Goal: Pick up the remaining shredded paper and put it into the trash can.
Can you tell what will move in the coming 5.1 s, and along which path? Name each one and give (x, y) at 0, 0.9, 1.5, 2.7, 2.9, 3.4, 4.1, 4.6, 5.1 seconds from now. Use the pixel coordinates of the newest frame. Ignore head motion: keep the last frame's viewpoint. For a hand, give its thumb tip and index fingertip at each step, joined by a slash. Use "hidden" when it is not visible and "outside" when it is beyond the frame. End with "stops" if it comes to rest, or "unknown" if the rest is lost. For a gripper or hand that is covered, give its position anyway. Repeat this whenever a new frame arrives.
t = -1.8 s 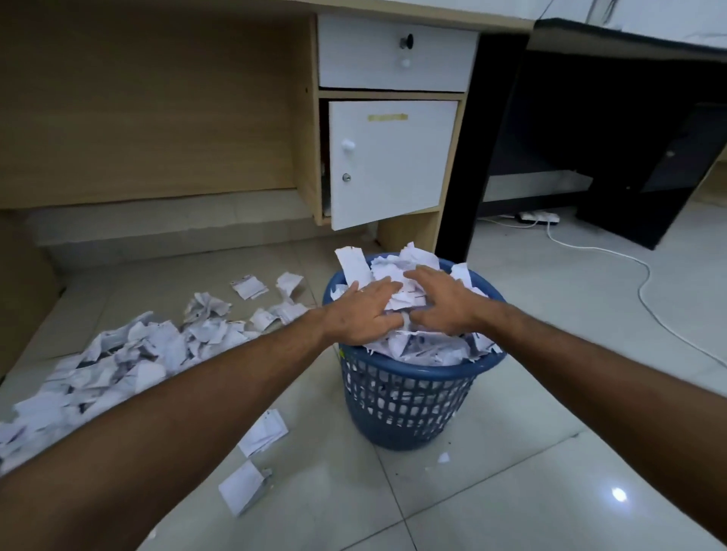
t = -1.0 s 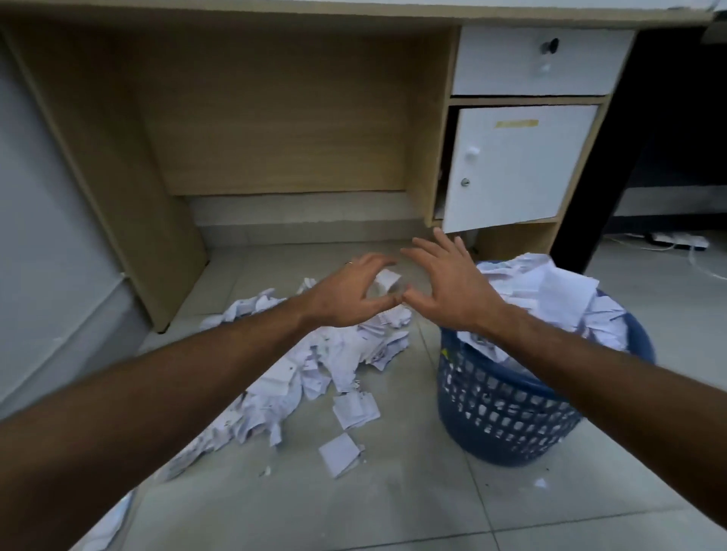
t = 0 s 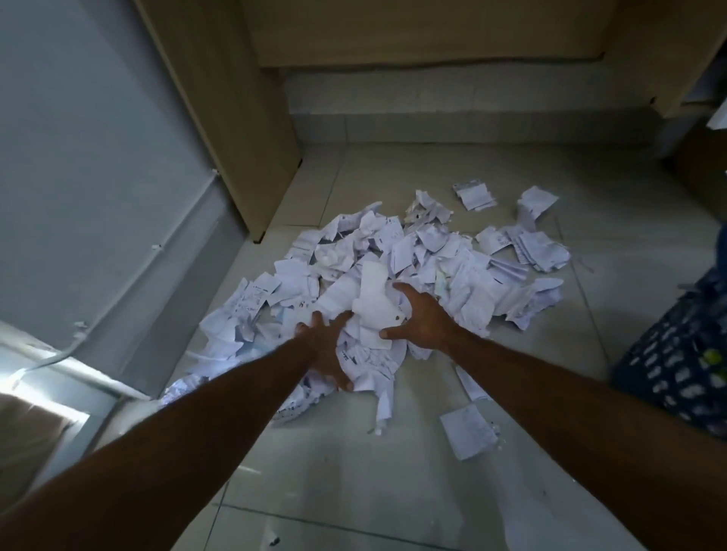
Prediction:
light blue paper scrap: hidden (438, 302) outside outside stops
left hand: (352, 390)/(349, 309) (461, 226)/(464, 178) outside outside outside outside outside outside outside
right hand: (377, 337)/(395, 286) (535, 186)/(553, 154) outside outside outside outside outside outside outside

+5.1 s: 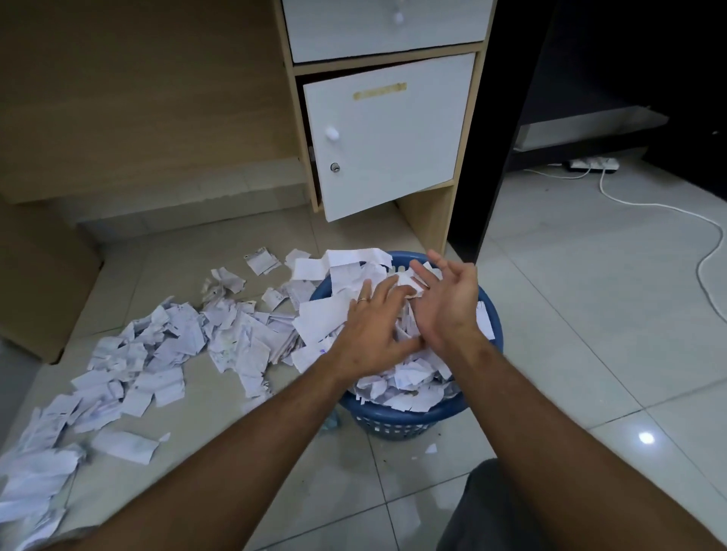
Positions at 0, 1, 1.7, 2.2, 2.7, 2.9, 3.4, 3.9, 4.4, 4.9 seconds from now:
large bunch of white paper scraps: (398, 329) (389, 327) (368, 320) (394, 330) (394, 339) (388, 328) (392, 330) (395, 340) stops
left hand: (431, 338)/(414, 291) (386, 315)/(391, 286) (346, 373)/(332, 280) (405, 355)/(388, 307) (399, 351)/(383, 314) (395, 346)/(379, 309) (384, 382)/(393, 289) (388, 395)/(389, 309) (382, 386)/(381, 315) (388, 387)/(385, 310)
right hand: (449, 265)/(421, 255) (377, 306)/(395, 276) (367, 356)/(387, 308) (401, 328)/(399, 314) (384, 301)/(377, 292) (377, 346)/(392, 299) (390, 364)/(393, 309) (389, 368)/(390, 314) (385, 366)/(386, 320) (399, 325)/(408, 302)

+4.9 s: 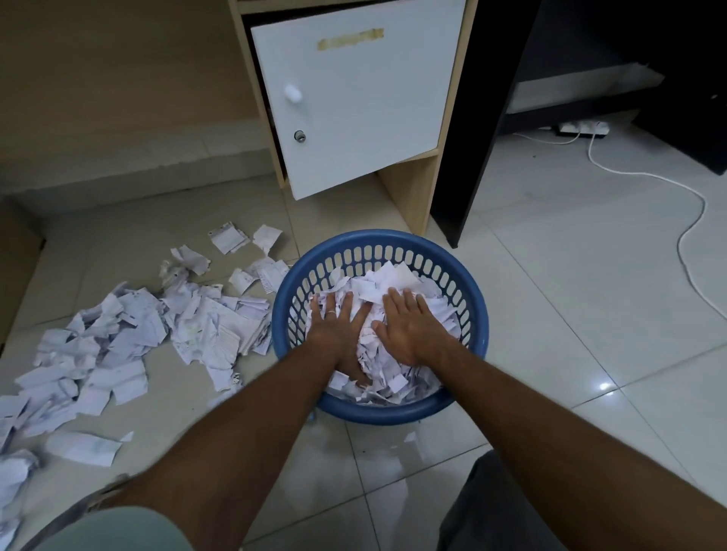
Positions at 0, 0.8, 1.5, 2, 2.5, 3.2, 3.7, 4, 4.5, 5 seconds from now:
large bunch of white paper scraps: (373, 335) (377, 329) (376, 326) (370, 313) (370, 313) (370, 313) (370, 313) (370, 313) hidden hidden
light blue paper scrap: (294, 407) (294, 407) (294, 407) (294, 407) (294, 407) (291, 370) (264, 402) (217, 411) (90, 470) (79, 472)
folded white paper pieces: (220, 460) (220, 460) (220, 460) (220, 460) (220, 460) (220, 462) (241, 424) (182, 436) (41, 488) (17, 529)
crumpled stained paper wad: hidden hidden hidden hidden (114, 521) (114, 521) (114, 521) (114, 521) (114, 521) (98, 505)
left hand: (366, 384)/(363, 299) (375, 377)/(368, 291) (374, 368)/(371, 288) (348, 343)/(363, 277) (223, 368)/(224, 313) (222, 480)/(252, 393) (226, 445)/(226, 433) (172, 445)/(172, 424) (27, 506)/(22, 481) (14, 536)/(7, 512)
right hand: (377, 319)/(387, 292) (381, 315)/(390, 289) (380, 318)/(388, 288) (373, 291)/(379, 270) (233, 338)/(239, 315) (298, 418)/(280, 384) (268, 407)/(271, 403) (221, 413)/(222, 411) (100, 488)/(114, 468) (107, 500)/(97, 499)

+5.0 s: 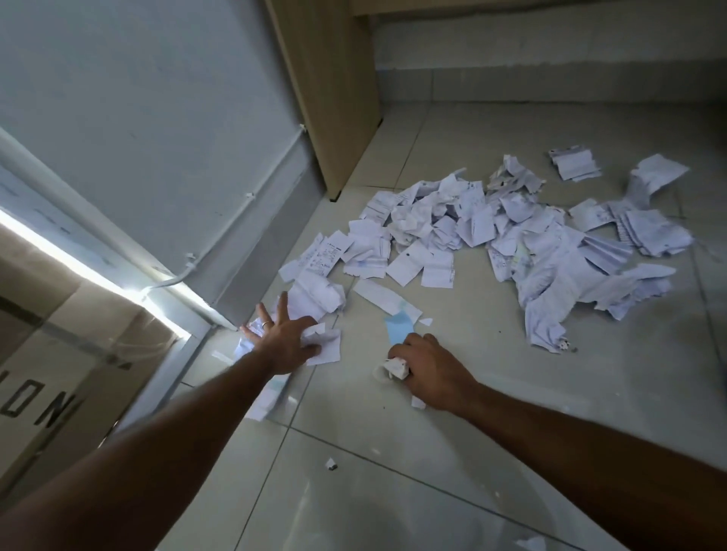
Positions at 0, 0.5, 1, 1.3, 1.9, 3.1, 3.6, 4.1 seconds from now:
light blue paper scrap: (399, 328) (399, 301) hidden hidden hidden hidden hidden hidden
folded white paper pieces: (321, 343) (317, 331) (326, 311) (330, 299) (359, 285) hidden outside outside
crumpled stained paper wad: (394, 369) (402, 319) (389, 299) (396, 292) (406, 316) hidden outside hidden
left hand: (322, 348)/(320, 326) (311, 348)/(314, 334) (318, 333)/(319, 299) (335, 304)/(303, 255) (332, 313)/(332, 298) outside outside outside
right hand: (404, 370)/(393, 363) (398, 325)/(409, 311) (391, 315)/(386, 256) (393, 304)/(389, 280) (409, 323)/(409, 311) outside outside outside

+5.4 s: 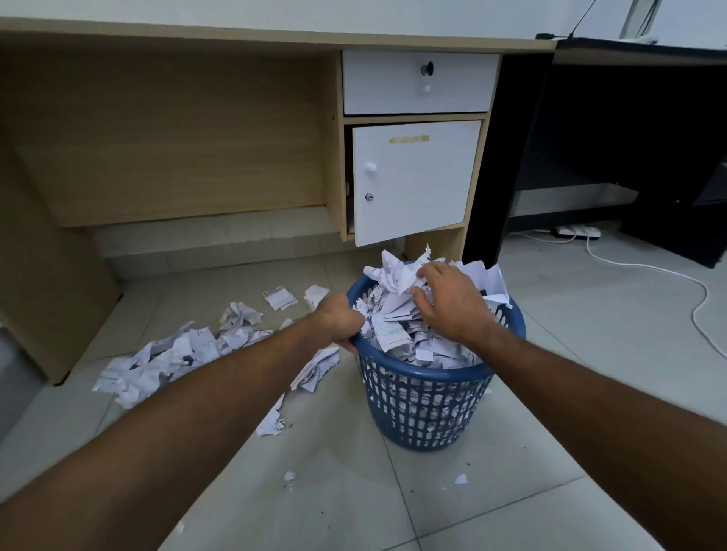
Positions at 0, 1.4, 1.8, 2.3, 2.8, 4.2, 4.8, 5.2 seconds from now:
blue plastic trash basket: (432, 364) (382, 354) stops
folded white paper pieces: (400, 295) (371, 292) (371, 292) (371, 292) (371, 292) hidden hidden hidden
small white paper slip: hidden (490, 382) (465, 368) (477, 359) (483, 269) hidden hidden hidden
small bunch of printed paper scraps: (154, 441) (154, 441) (154, 441) (154, 441) hidden (164, 446) (169, 469) (182, 459)
handful of white paper strips: hidden (294, 392) (294, 392) (294, 392) hidden (244, 395) (270, 392) (243, 396)
left hand: (352, 325)/(352, 318) (513, 368)/(509, 322) (467, 347)/(486, 313) (479, 352)/(491, 318) (473, 314)/(483, 294) (176, 448)/(175, 399) (193, 442)/(189, 433) (200, 423)/(197, 427)
right hand: (415, 287)/(420, 276) (495, 383)/(493, 372) (475, 394)/(466, 392) (495, 384)/(482, 385) (492, 298)/(486, 284) (237, 408)/(251, 352) (271, 403)/(275, 394) (269, 397)/(268, 392)

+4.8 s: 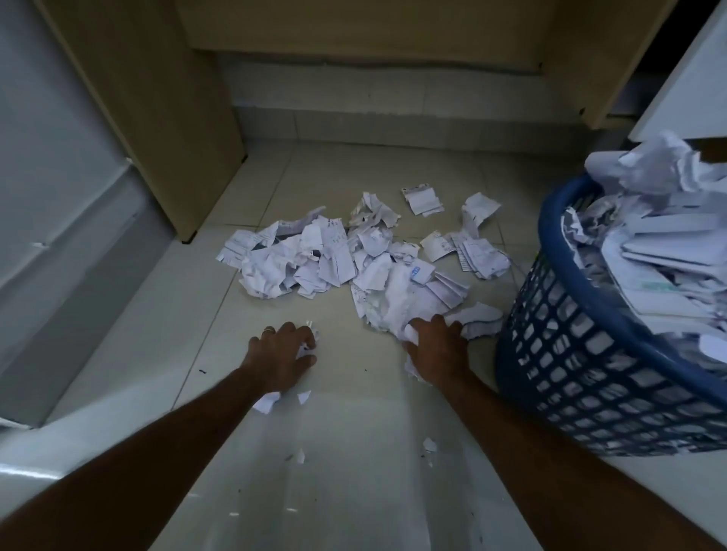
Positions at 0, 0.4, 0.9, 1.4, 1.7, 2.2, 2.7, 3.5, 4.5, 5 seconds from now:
small bunch of printed paper scraps: (284, 369) (303, 376) (400, 127) outside outside hidden hidden hidden hidden hidden
handful of white paper strips: (415, 329) (395, 335) (557, 69) outside outside outside outside outside outside hidden
clump of torn white paper: (295, 259) (295, 259) (295, 259) (295, 259) (295, 259) (295, 259) (295, 259) (295, 259) (295, 259) (313, 253)
left hand: (316, 357)/(311, 343) (333, 348)/(330, 352) (390, 150)/(388, 149) outside outside (716, 263)/(695, 263) outside (679, 306)/(686, 229) (348, 259)/(337, 205) (307, 298)/(287, 228)
right hand: (410, 340)/(414, 329) (422, 343)/(420, 334) (551, 163)/(558, 149) outside outside outside (676, 317)/(710, 263) (714, 320)/outside (422, 269)/(429, 225) (332, 292)/(355, 244)

